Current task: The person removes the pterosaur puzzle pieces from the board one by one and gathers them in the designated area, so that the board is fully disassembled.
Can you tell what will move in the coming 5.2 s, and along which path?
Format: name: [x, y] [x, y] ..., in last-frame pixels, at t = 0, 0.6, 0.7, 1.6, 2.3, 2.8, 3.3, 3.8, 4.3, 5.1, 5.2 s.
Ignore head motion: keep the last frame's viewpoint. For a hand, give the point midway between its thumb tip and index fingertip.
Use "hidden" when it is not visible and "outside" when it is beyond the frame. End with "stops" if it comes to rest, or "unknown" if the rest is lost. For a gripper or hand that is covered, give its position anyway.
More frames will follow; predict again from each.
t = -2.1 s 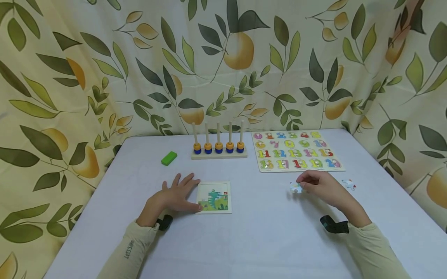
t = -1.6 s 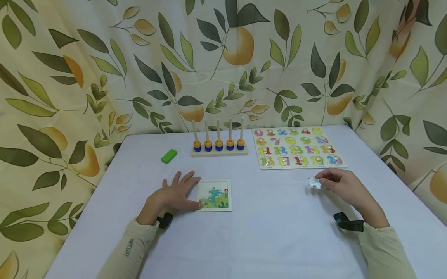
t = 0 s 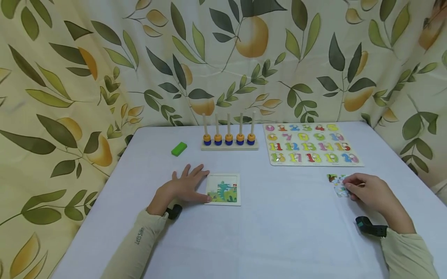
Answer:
right hand: [352, 184] [350, 180] [349, 180] [303, 177] [260, 173] [239, 176] [233, 184] [232, 187] [231, 190] [232, 186] [233, 185]

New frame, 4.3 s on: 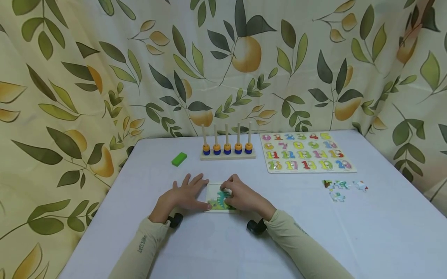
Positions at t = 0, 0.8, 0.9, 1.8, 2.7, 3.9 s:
teal puzzle piece: [221, 197] [222, 195] [222, 195] [225, 191] [260, 179] [325, 176]
right hand: [231, 196] [231, 192] [232, 192] [235, 186] [268, 174] [332, 167]

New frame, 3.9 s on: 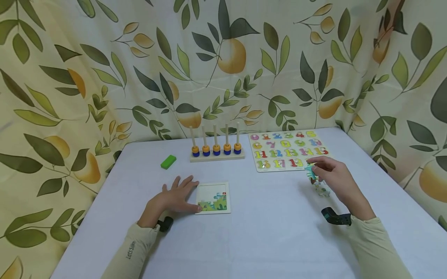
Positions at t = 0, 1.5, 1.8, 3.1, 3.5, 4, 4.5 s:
teal puzzle piece: [311, 173] [336, 187] [335, 190] hidden [335, 193] stops
right hand: [316, 163] [347, 184] [346, 187] unknown

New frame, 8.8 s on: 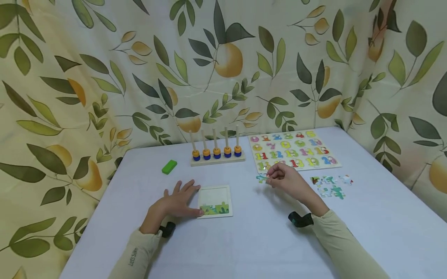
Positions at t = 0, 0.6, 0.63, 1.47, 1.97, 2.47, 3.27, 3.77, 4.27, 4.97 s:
puzzle piece with teal and red details: [263, 178] [300, 163] [303, 162] [339, 168] [351, 181] [354, 189] hidden hidden [351, 191] [351, 191]
right hand: [274, 177] [311, 158] [314, 158] [349, 163] [359, 176] [364, 184] unknown

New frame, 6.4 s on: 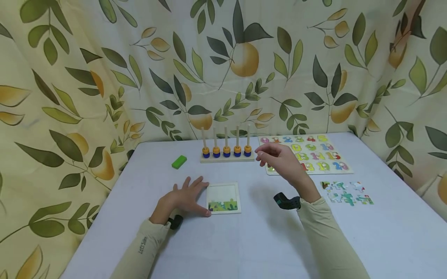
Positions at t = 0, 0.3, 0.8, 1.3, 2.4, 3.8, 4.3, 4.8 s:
green and purple corner puzzle piece: [213, 207] [213, 207] [213, 207] [213, 207] [213, 207] [213, 204] [215, 203] [225, 200]
right hand: [265, 153] [247, 163] [233, 177] [227, 196] [224, 204] [223, 197] [224, 196] [235, 192]

